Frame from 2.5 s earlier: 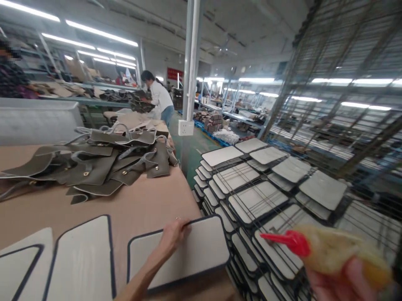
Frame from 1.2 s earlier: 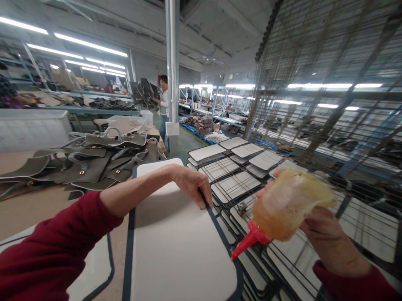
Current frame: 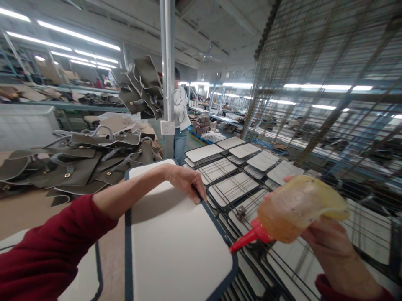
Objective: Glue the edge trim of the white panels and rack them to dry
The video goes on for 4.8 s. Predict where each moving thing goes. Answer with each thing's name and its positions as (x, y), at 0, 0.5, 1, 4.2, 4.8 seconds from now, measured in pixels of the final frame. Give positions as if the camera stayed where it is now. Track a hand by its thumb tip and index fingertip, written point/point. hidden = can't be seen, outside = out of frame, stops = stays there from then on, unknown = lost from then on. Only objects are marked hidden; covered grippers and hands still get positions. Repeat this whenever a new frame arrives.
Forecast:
white panel with dark edge trim: (176, 242) (179, 225) (184, 217) (180, 210) (183, 216)
glue squeeze bottle with red nozzle: (294, 210) (309, 218) (322, 226) (313, 236) (297, 221)
left hand: (199, 212)/(206, 209) (201, 198)/(205, 197) (205, 189)/(206, 192) (192, 179)/(190, 184) (191, 181)/(186, 186)

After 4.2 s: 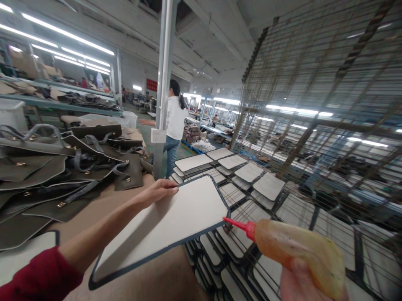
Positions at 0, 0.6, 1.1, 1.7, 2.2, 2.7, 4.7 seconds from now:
white panel with dark edge trim: (166, 224) (169, 231) (168, 230) (167, 236) (173, 233) (176, 229) (183, 198)
glue squeeze bottle with red nozzle: (294, 247) (280, 232) (266, 225) (259, 226) (259, 230) (259, 232) hidden
left hand: (181, 191)/(179, 195) (181, 193)/(175, 197) (180, 193)/(174, 197) (184, 191)/(177, 194) (185, 188)/(179, 189) (186, 186)/(179, 188) (182, 171)/(175, 176)
right hand: (289, 252)/(311, 246) (280, 234)/(295, 228) (268, 227)/(276, 218) (260, 228)/(272, 216) (258, 230)/(269, 223) (256, 235)/(268, 224) unknown

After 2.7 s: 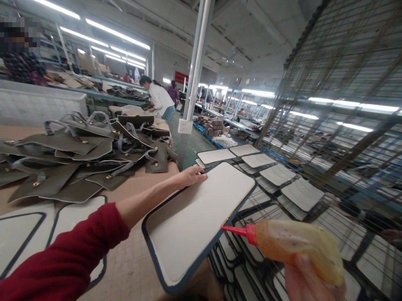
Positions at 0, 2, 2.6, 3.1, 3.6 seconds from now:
white panel with dark edge trim: (199, 217) (206, 189) (209, 184) (219, 181) hidden
glue squeeze bottle with red nozzle: (293, 242) hidden hidden hidden (357, 231)
left hand: (211, 178)/(204, 179) (207, 163)/(200, 167) (199, 167)/(197, 168) (208, 161)/(201, 166) unknown

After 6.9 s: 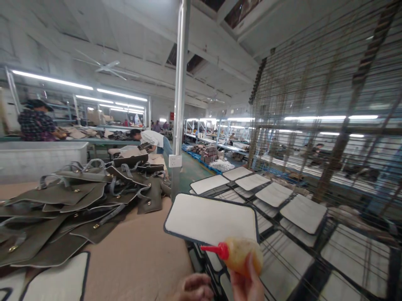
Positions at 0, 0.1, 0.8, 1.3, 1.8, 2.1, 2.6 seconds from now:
white panel with dark edge trim: (212, 220) (217, 225) (204, 239) (181, 252) (176, 257) stops
glue squeeze bottle with red nozzle: (239, 255) (240, 257) (276, 256) (317, 254) (308, 258) (314, 269) (320, 280)
left hand: (198, 282)/(205, 275) (193, 263)/(196, 251) (208, 220)/(213, 215) (192, 229)/(203, 224) (187, 233)/(202, 226) stops

